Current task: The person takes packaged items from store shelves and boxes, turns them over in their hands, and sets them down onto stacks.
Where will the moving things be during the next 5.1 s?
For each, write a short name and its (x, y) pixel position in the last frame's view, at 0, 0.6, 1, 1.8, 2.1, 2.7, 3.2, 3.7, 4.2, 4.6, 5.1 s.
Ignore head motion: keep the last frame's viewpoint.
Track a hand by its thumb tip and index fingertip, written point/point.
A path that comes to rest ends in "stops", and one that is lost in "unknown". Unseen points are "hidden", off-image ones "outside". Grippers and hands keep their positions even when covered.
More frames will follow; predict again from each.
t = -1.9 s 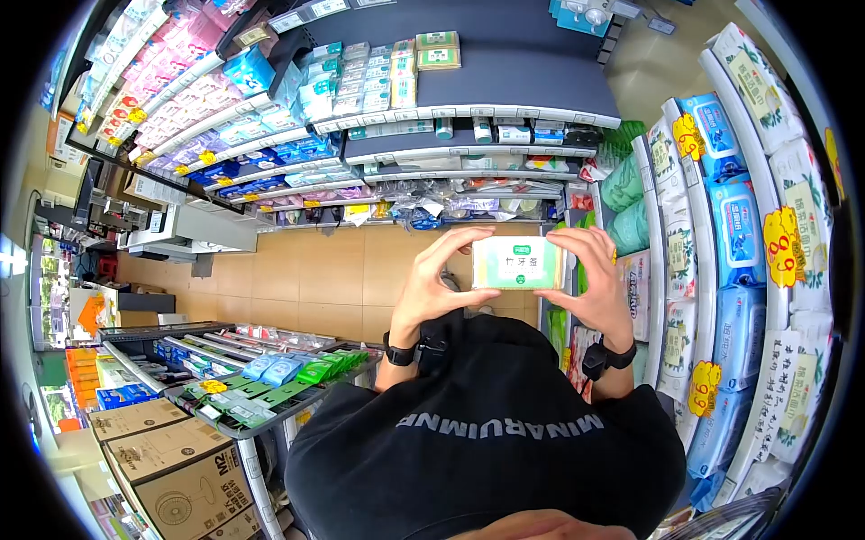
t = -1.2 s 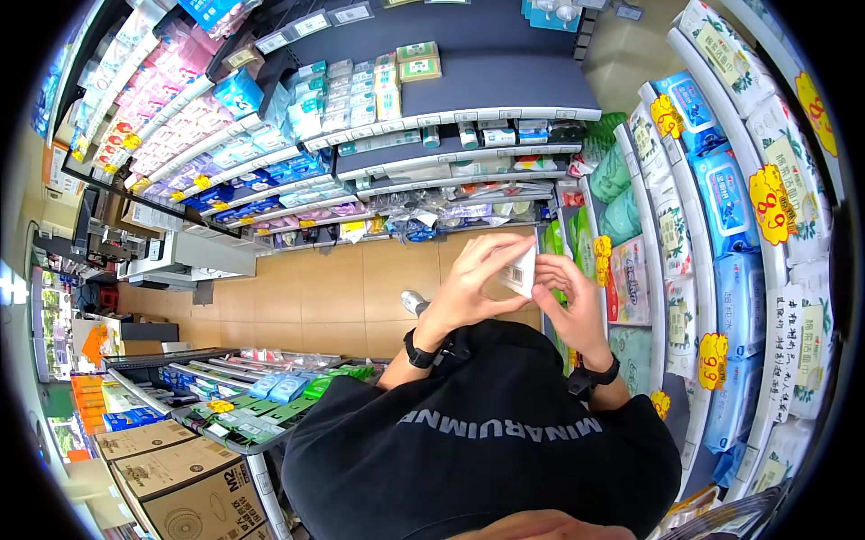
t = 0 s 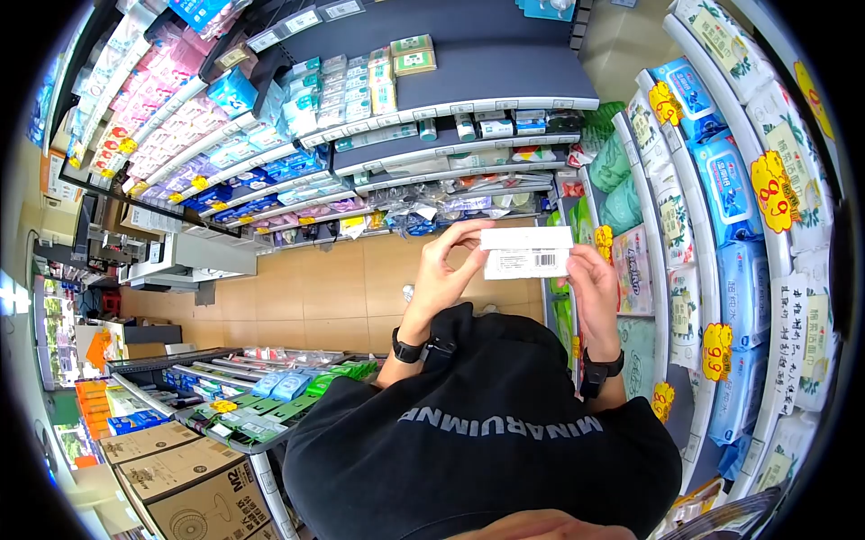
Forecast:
green and white toothpick pack: (526, 254) (513, 254) (510, 255) (512, 255) (511, 256) (510, 259) (514, 262) (517, 307) (511, 255) (512, 241) (519, 247)
left hand: (485, 251)/(490, 226) (473, 231)/(471, 238) (469, 231)/(466, 243) (471, 232)/(467, 244) unknown
right hand: (569, 260)/(563, 249) (556, 267)/(550, 256) (553, 271)/(547, 257) (554, 271)/(548, 257) (554, 271)/(547, 259) (555, 273)/(546, 262) (552, 274)/(554, 249) (545, 272)/(541, 264) (552, 267)/(538, 260) (550, 264)/(543, 249) (554, 261)/(549, 249)

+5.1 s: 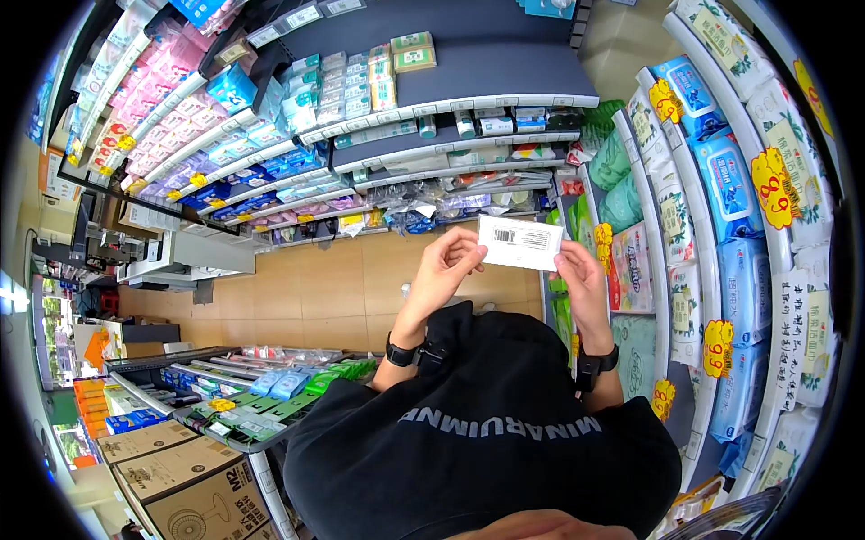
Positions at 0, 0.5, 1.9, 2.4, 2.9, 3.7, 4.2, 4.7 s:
green and white toothpick pack: (520, 243) (519, 246) (524, 256) (530, 270) (539, 283) (493, 356) (516, 437) (569, 502)
left hand: (485, 251)/(483, 245) (483, 256)/(481, 252) (481, 252)/(488, 247) (499, 270)/(498, 249) (505, 283)/(505, 273) (452, 348)/(455, 341) (485, 427)/(489, 415) (553, 496)/(567, 481)
right hand: (556, 257)/(551, 245) (556, 258)/(553, 245) (565, 259)/(560, 247) (565, 277)/(572, 253) (575, 289)/(582, 274) (534, 370)/(543, 355) (542, 457)/(557, 447) (572, 522)/(584, 519)

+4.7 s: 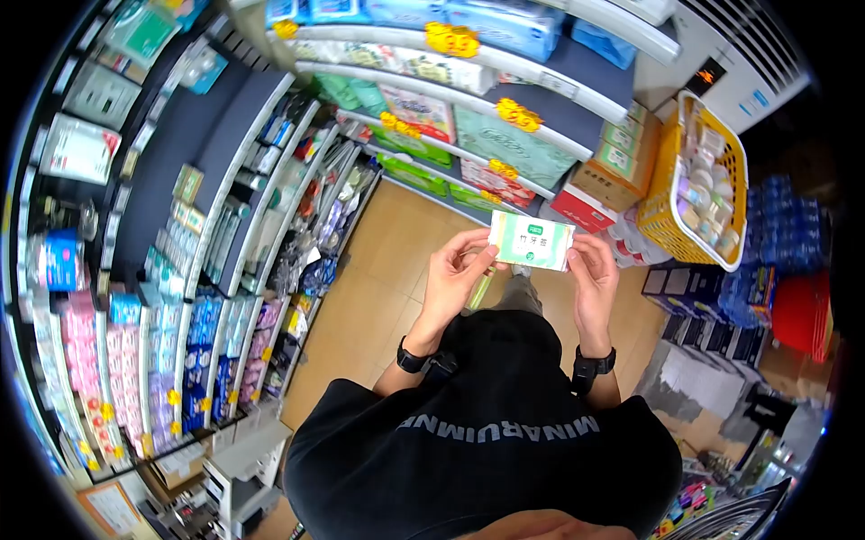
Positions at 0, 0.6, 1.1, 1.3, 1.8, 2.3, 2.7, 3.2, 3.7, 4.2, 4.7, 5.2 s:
green and white toothpick pack: (530, 242) (633, 181) (626, 135) (625, 125) (621, 125) (620, 125) (622, 129) (622, 129) (622, 129) (622, 129) (622, 129) hidden
left hand: (494, 252)/(493, 231) (622, 174)/(620, 164) (621, 129)/(619, 126) (620, 118)/(619, 116) (625, 124)/(606, 109) (626, 126)/(605, 112) (646, 135)/(618, 112) (667, 165)/(663, 140) (548, 207)/(531, 168) (359, 335)/(338, 306) (300, 362)/(291, 338) (255, 307)/(245, 295)
right hand: (571, 252)/(577, 236) (679, 216)/(681, 201) (701, 194)/(701, 179) (703, 191)/(704, 175) (704, 196)/(709, 173) (704, 195)/(708, 175) (704, 192)/(708, 171) (690, 177)/(685, 152) (607, 183)/(588, 146) (440, 276)/(409, 241) (366, 308)/(344, 279) (294, 252)/(278, 236)

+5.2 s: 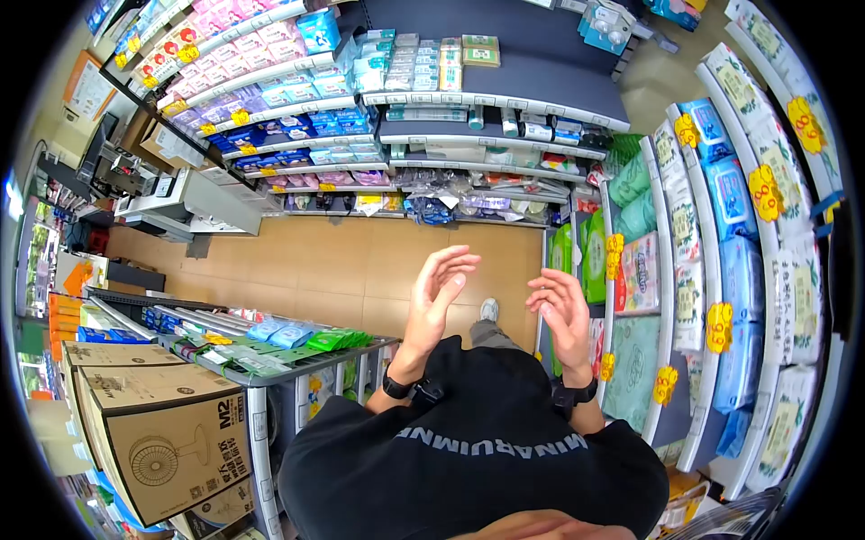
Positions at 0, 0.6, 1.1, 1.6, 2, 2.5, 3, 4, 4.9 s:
green and white toothpick pack: (481, 55) (481, 55) (481, 55) (481, 55) (481, 55) (480, 56) (480, 58) (488, 73) (492, 70)
left hand: (465, 277)/(466, 249) (535, 189)/(528, 168) (516, 145)/(512, 131) (469, 74)/(467, 65) (462, 54)/(465, 48) (442, 43)/(445, 38) (443, 42)/(445, 39) (461, 67)/(456, 56) (473, 72)/(464, 54)
right hand: (543, 305)/(546, 271) (586, 223)/(581, 203) (570, 179)/(564, 166) (514, 89)/(510, 82) (476, 67)/(481, 59) (476, 63)/(476, 49) (479, 65)/(477, 51) (492, 79)/(486, 54) (504, 69)/(520, 49)

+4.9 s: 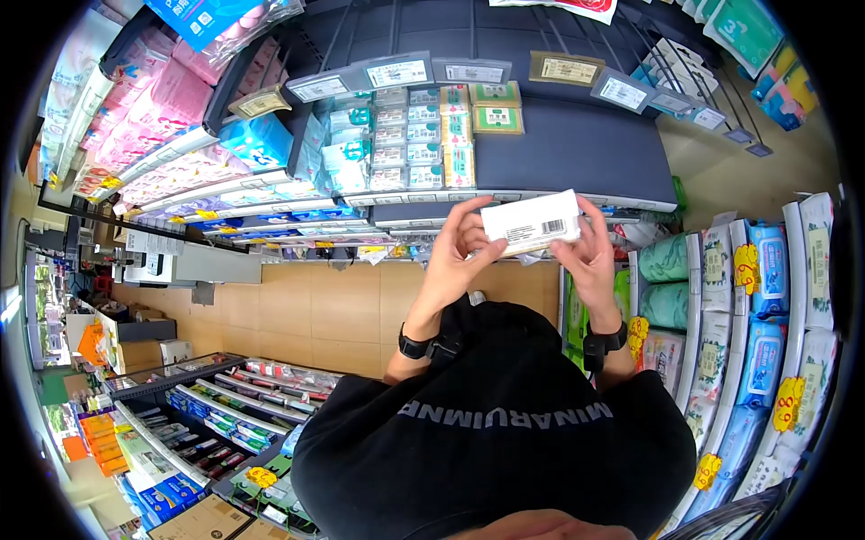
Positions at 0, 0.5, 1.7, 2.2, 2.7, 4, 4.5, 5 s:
green and white toothpick pack: (531, 223) (531, 228) (526, 240) (526, 240) (532, 239) (543, 277) (542, 239) (539, 235)
left hand: (505, 247)/(490, 199) (495, 232)/(494, 198) (488, 207)/(479, 234) (485, 210)/(476, 238) (480, 206)/(490, 232) (527, 256)/(525, 259) (509, 236)/(508, 232) (504, 234)/(502, 229)
right hand: (554, 246)/(579, 191) (564, 246)/(574, 202) (561, 263)/(562, 231) (560, 265)/(561, 232) (567, 254)/(566, 231) (566, 247)/(556, 247) (578, 252)/(577, 237) (577, 248)/(577, 232)

